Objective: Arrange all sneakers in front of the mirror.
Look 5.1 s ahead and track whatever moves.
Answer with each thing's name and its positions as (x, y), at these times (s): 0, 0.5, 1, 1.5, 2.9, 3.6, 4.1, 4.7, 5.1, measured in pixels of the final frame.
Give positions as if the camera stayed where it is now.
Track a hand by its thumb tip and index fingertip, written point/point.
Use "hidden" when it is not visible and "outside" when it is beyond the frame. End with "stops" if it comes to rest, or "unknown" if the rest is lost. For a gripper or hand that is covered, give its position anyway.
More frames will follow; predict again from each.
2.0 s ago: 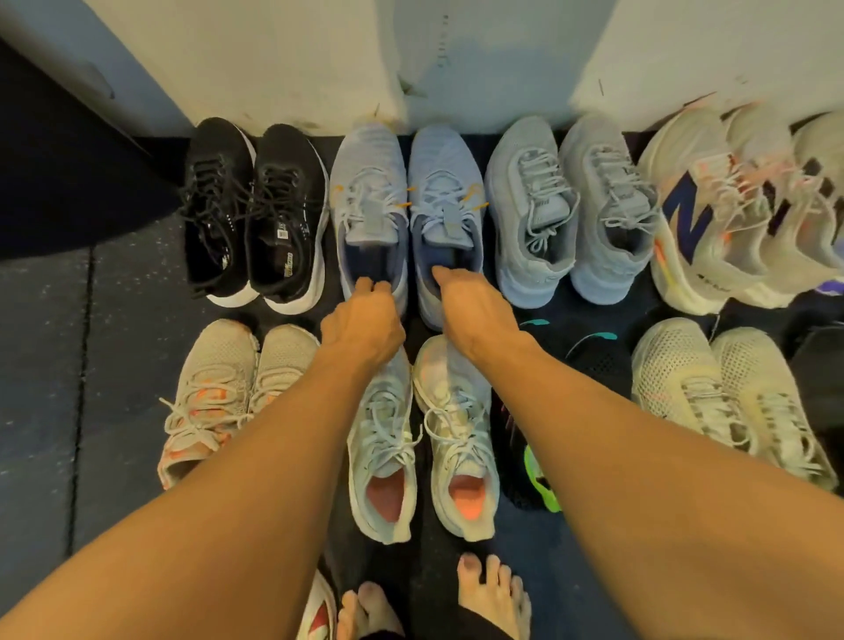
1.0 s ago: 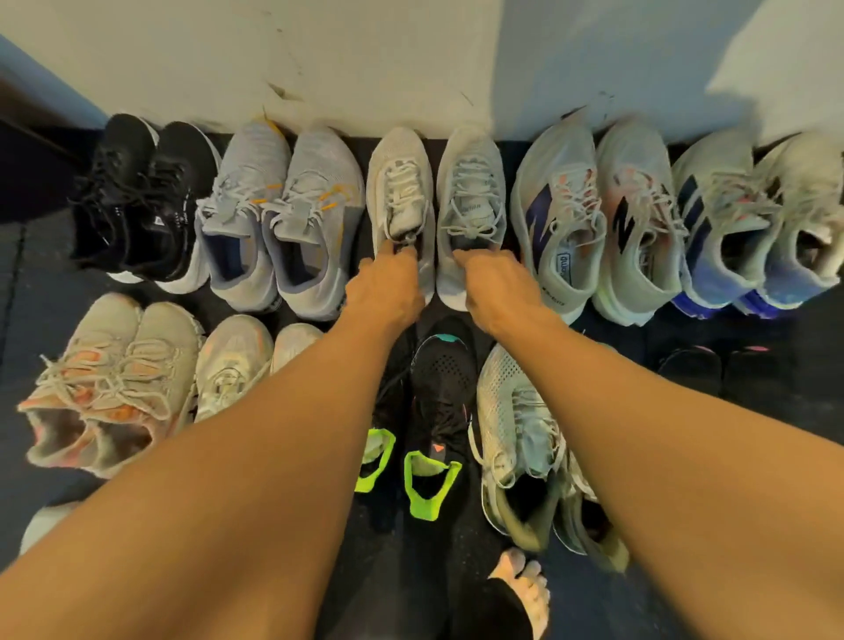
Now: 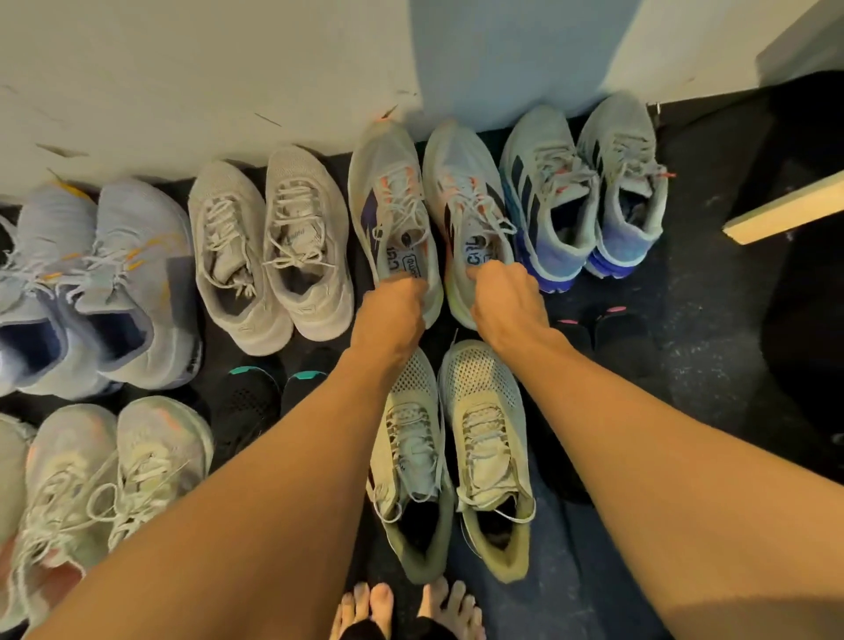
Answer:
white New Balance sneaker, left shoe: (394, 222) (405, 251) stops
white New Balance sneaker, right shoe: (468, 218) (479, 243) stops
blue-heeled striped sneaker, left shoe: (547, 201) (547, 201) (546, 191) (553, 189) (555, 235) stops
blue-heeled striped sneaker, right shoe: (624, 185) (624, 185) (614, 183) (622, 184) (622, 233) stops
black strap shoe, left shoe: (561, 435) (561, 435) (561, 435) (561, 435) (570, 384) (574, 376) stops
black strap shoe, right shoe: (624, 346) (624, 346) (624, 346) (624, 346) (641, 362) (636, 375) stops
cream mesh sneaker, right shoe: (488, 458) (488, 458) (488, 458) (488, 458) (488, 458) (489, 432) (492, 448) stops
black and neon green sneaker, left shoe: (245, 412) (245, 412) (245, 412) (245, 412) (245, 412) (245, 412) (245, 412) (259, 434) (259, 454)
black and neon green sneaker, right shoe: (307, 383) (307, 383) (307, 383) (307, 383) (307, 383) (307, 383) (307, 383) (326, 443) (328, 454)
left hand: (405, 307)/(410, 310) (519, 276)/(521, 256) (580, 245)/(576, 237) (600, 277)/(588, 232) (580, 446)/(567, 408) (436, 594)/(441, 567) (364, 569)/(356, 538) (221, 579)/(234, 568) (228, 593)/(236, 598)
right hand: (498, 288)/(482, 275) (622, 257)/(608, 237) (645, 236)/(630, 230) (679, 275)/(667, 237) (655, 442)/(650, 404) (523, 566)/(514, 553) (398, 600)/(391, 578) (314, 565)/(315, 548) (334, 559)/(332, 542)

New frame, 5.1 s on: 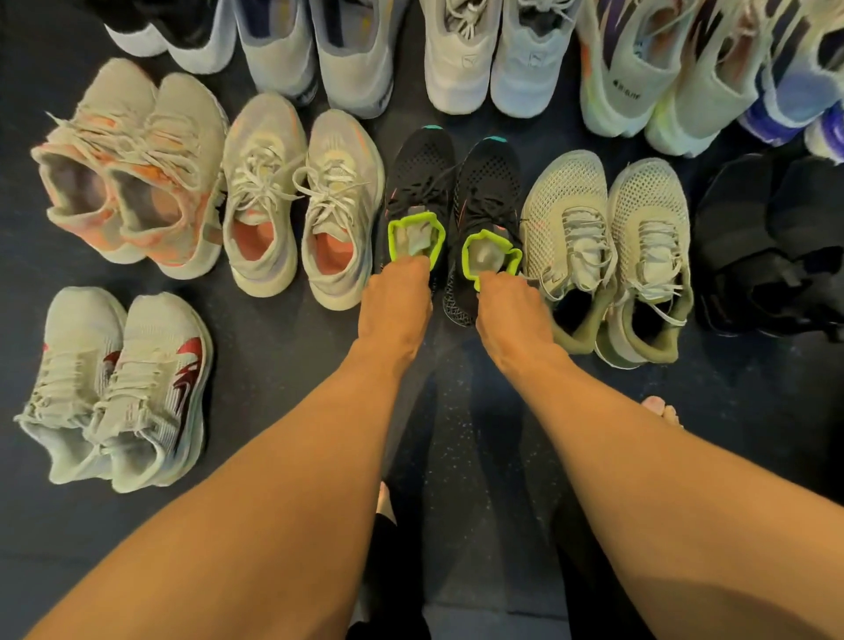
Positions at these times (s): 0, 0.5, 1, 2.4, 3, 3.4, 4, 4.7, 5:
black and neon green sneaker, left shoe: (418, 211) (416, 227) (414, 226) (418, 232) stops
white sneaker with pink insole, left shoe: (264, 194) (264, 194) (264, 194) (217, 219) (148, 205) (67, 201) (67, 201) (67, 201) (192, 210)
white sneaker with pink insole, right shoe: (340, 209) (340, 209) (340, 209) (317, 211) (275, 208) (233, 207) (233, 207) (233, 207) (296, 214)
beige and orange sneaker, left shoe: (95, 158) (95, 158) (95, 158) (95, 158) (95, 158) (111, 156) (112, 173) (114, 186) (114, 186)
beige and orange sneaker, right shoe: (174, 175) (174, 175) (174, 175) (174, 175) (174, 175) (175, 164) (187, 171) (189, 193) (189, 193)
left hand: (409, 282)/(420, 285) (411, 302)/(411, 301) (420, 311)/(422, 292) (249, 292)/(250, 290) (219, 271)/(224, 270) (93, 232)/(95, 222) (96, 248)/(102, 248) (115, 262)/(119, 238) (269, 314)/(271, 273)
right hand: (495, 294)/(488, 286) (493, 297)/(492, 293) (495, 317)/(482, 300) (311, 305)/(320, 288) (264, 286)/(271, 262) (124, 242)/(140, 226) (156, 248)/(158, 238) (220, 254)/(226, 207) (304, 309)/(313, 284)

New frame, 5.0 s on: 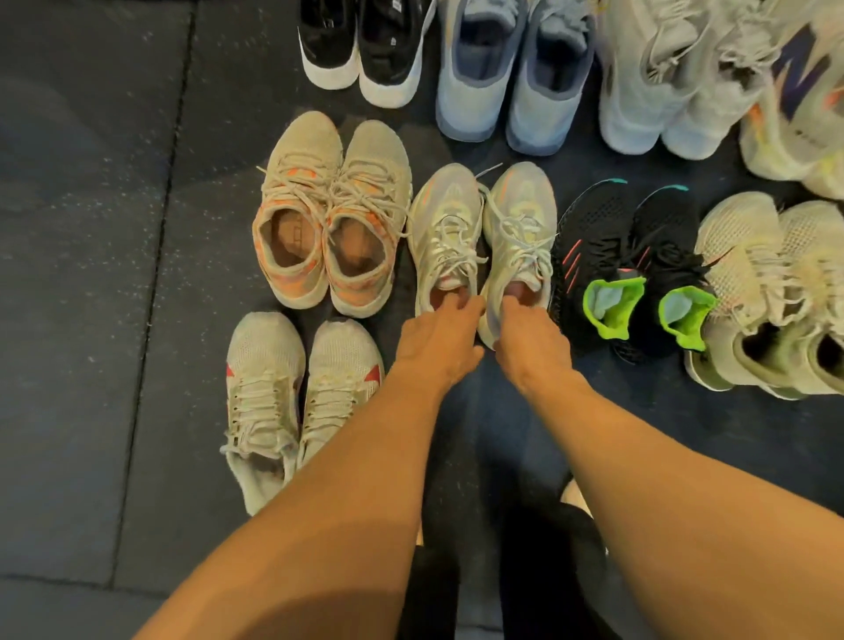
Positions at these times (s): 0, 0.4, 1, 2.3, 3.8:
black and neon green sneaker, left shoe: (593, 264) (593, 264) (593, 264) (618, 243) (522, 403)
black and neon green sneaker, right shoe: (666, 271) (666, 271) (666, 271) (683, 250) (560, 439)
white sneaker with pink insole, left shoe: (446, 244) (461, 238) (464, 223) (454, 250) (454, 250)
white sneaker with pink insole, right shoe: (520, 248) (528, 216) (533, 229) (526, 257) (526, 257)
white sneaker with red logo, right shoe: (339, 383) (339, 383) (339, 383) (339, 383) (358, 382)
left hand: (481, 345)/(476, 304) (468, 311)/(461, 300) (469, 301)/(457, 289) (624, 313)/(640, 285) (271, 505)/(271, 491)
right hand: (507, 339)/(512, 315) (528, 296)/(524, 277) (522, 318)/(519, 298) (693, 323)/(672, 309) (315, 521)/(324, 484)

